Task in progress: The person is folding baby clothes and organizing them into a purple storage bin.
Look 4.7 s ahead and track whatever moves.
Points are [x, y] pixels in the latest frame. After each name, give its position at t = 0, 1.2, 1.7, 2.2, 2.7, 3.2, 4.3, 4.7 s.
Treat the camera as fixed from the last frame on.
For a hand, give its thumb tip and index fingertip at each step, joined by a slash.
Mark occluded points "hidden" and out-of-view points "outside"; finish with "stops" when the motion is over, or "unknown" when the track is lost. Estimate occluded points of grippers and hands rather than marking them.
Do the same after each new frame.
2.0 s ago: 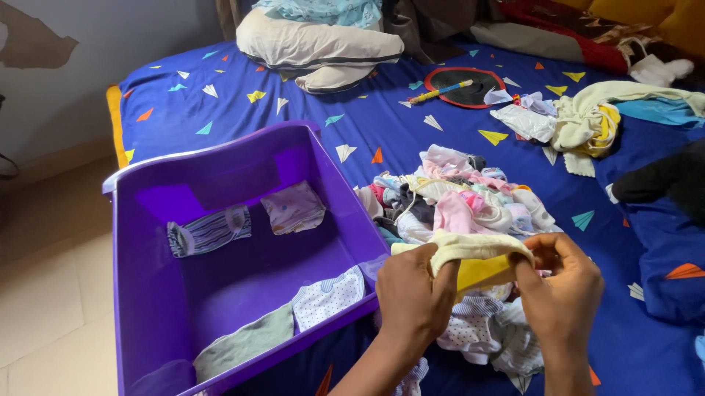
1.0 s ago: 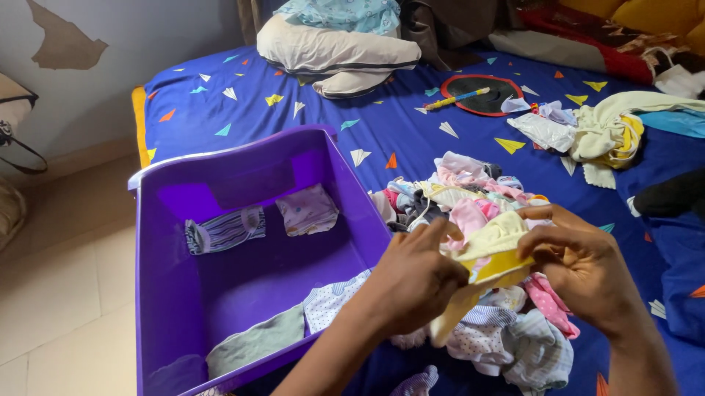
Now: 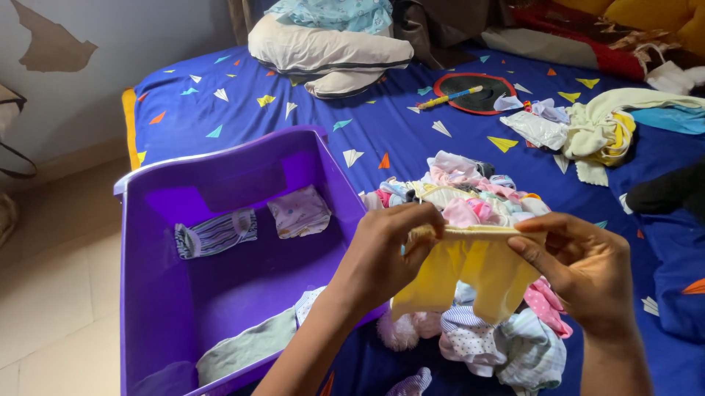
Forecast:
pale yellow baby shorts: [468, 266] [447, 231] [452, 268] [450, 267] [431, 248] [371, 219] [292, 202] [279, 196]
left hand: [436, 239]/[439, 228] [448, 258]/[459, 209] [430, 238]/[424, 189] [419, 242]/[414, 202] [406, 257]/[400, 223] [342, 201]/[350, 207] [287, 210]/[284, 209] [287, 218]/[285, 214]
right hand: [516, 244]/[519, 224] [446, 275]/[450, 244] [472, 254]/[471, 245] [490, 236]/[502, 215] [459, 252]/[456, 227] [401, 192]/[394, 193] [311, 175]/[311, 179] [298, 193]/[300, 194]

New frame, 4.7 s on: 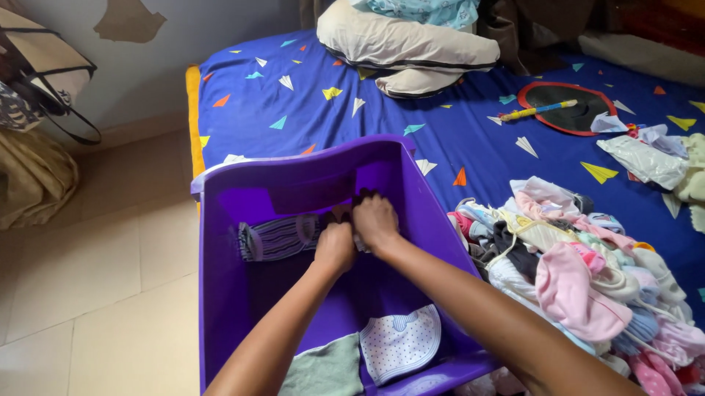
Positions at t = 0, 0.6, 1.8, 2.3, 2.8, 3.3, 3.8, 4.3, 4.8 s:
pale yellow baby shorts: [345, 218] [363, 215] [467, 281] stops
pink baby hat: [576, 293] [576, 293] [576, 293] [556, 283] [551, 285] [530, 283] [544, 285] [540, 294] [545, 268]
left hand: [349, 243]/[347, 236] [357, 266]/[350, 236] [435, 266]/[427, 238] [585, 276]/[579, 255] [595, 272]/[579, 268] [571, 266]/[573, 256] [653, 308]/[594, 269] [595, 283]/[588, 277] [566, 253]/[570, 261]
right hand: [364, 213]/[365, 214] [362, 249]/[357, 229] [594, 253]/[597, 242] [585, 272]/[596, 264] [593, 283]/[605, 273] [617, 276]/[606, 277] [628, 267]/[616, 276] [611, 275]/[599, 272] [650, 270]/[616, 258]

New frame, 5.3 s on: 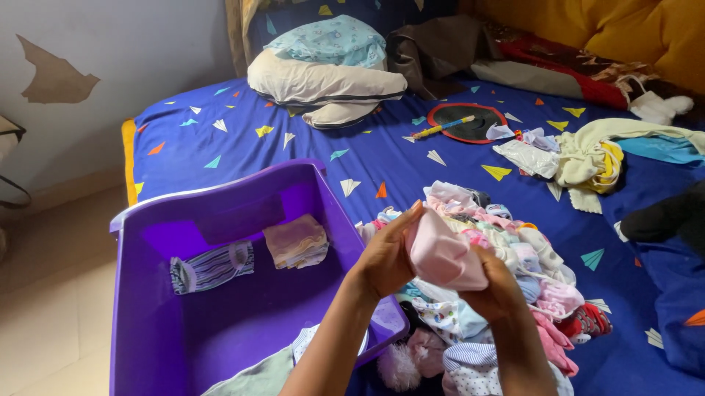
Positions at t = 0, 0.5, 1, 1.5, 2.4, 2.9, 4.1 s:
pink baby hat: [444, 253] [458, 250] [613, 247] [591, 233] [463, 265] [480, 279] [450, 268]
left hand: [415, 202]/[441, 213] [440, 241]/[462, 224] [409, 201]/[411, 230] [407, 197]/[438, 222] [443, 242]/[446, 236] [468, 305]/[465, 282] [412, 242]/[411, 242]
right hand: [481, 235]/[461, 232] [517, 225]/[487, 219] [481, 258]/[476, 260] [491, 254]/[488, 250] [486, 274]/[483, 264] [501, 260]/[506, 269] [478, 278]/[481, 262]

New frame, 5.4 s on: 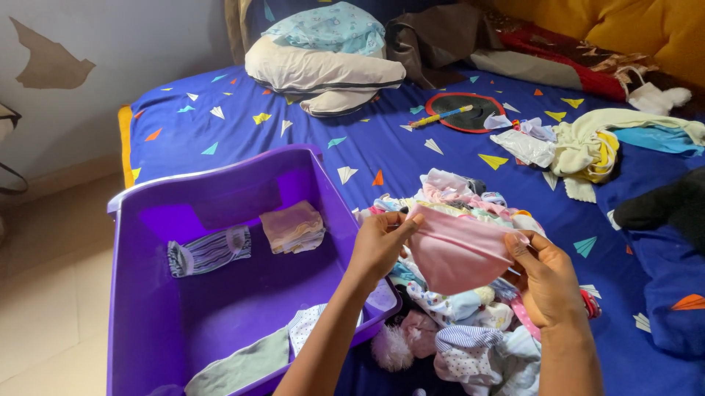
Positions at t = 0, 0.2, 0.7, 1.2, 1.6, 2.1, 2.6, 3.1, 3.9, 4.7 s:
pink baby hat: [460, 249] [465, 244] [457, 252] [461, 253] [452, 242] [462, 240] [471, 253] [478, 259] [461, 252] [460, 256]
left hand: [420, 217]/[416, 236] [419, 215]/[421, 221] [431, 235]/[423, 212] [427, 240]/[432, 218] [416, 214]/[425, 220] [407, 216]/[415, 217] [420, 226]/[426, 213] [423, 223]/[420, 213] [426, 233]/[426, 222] [403, 244]/[402, 223]
right hand: [514, 238]/[506, 237] [520, 238]/[515, 239] [485, 257]/[481, 246] [508, 249]/[493, 243] [495, 254]/[489, 248] [523, 244]/[519, 245] [524, 236]/[508, 227] [528, 240]/[513, 234] [501, 265]/[505, 252] [514, 261]/[518, 254]

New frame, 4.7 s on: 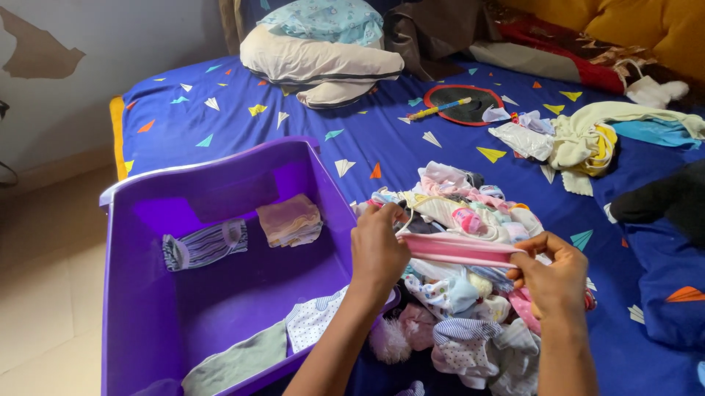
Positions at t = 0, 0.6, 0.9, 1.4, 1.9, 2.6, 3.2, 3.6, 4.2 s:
pink baby hat: [458, 250] [442, 245] [431, 247] [452, 238] [451, 252] [424, 224] [316, 236] [253, 252] [238, 292]
left hand: [400, 238]/[399, 216] [409, 214]/[430, 219] [420, 217]/[441, 204] [415, 212]/[429, 213] [431, 216]/[433, 210] [388, 209]/[388, 201] [289, 232]/[299, 230] [227, 254]/[233, 254] [206, 299]/[208, 313]
right hand: [512, 255]/[517, 248] [466, 291]/[472, 287] [463, 273]/[466, 250] [473, 236]/[478, 230] [470, 234]/[476, 229] [461, 239]/[457, 224] [342, 222]/[332, 210] [274, 240]/[267, 237] [250, 279]/[243, 278]

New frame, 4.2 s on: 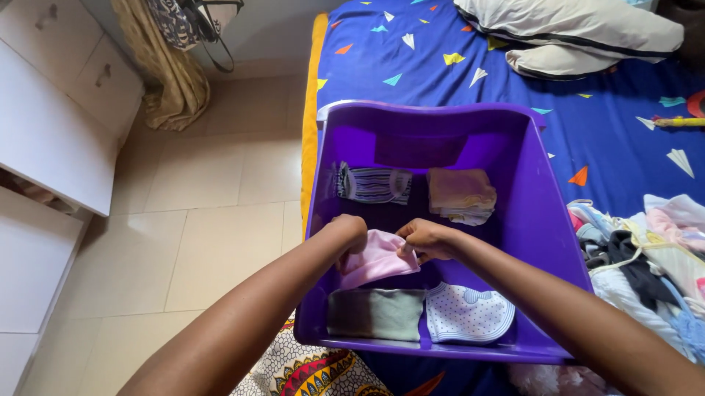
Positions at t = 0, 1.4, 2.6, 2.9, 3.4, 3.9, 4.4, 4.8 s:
pink baby hat: [378, 259] [383, 265] [383, 270] [384, 272] [386, 293] stops
left hand: [347, 252]/[345, 265] [362, 251]/[363, 248] [358, 270]/[362, 255] [363, 251]/[363, 254] [398, 266]/[395, 241] outside [669, 286]/[696, 276] [679, 277]/[690, 266]
right hand: [398, 255]/[388, 249] [389, 270]/[386, 255] [393, 276]/[398, 251] [394, 278]/[400, 254] [611, 259]/[600, 231] outside [661, 288]/[687, 288] [661, 301]/[671, 308]

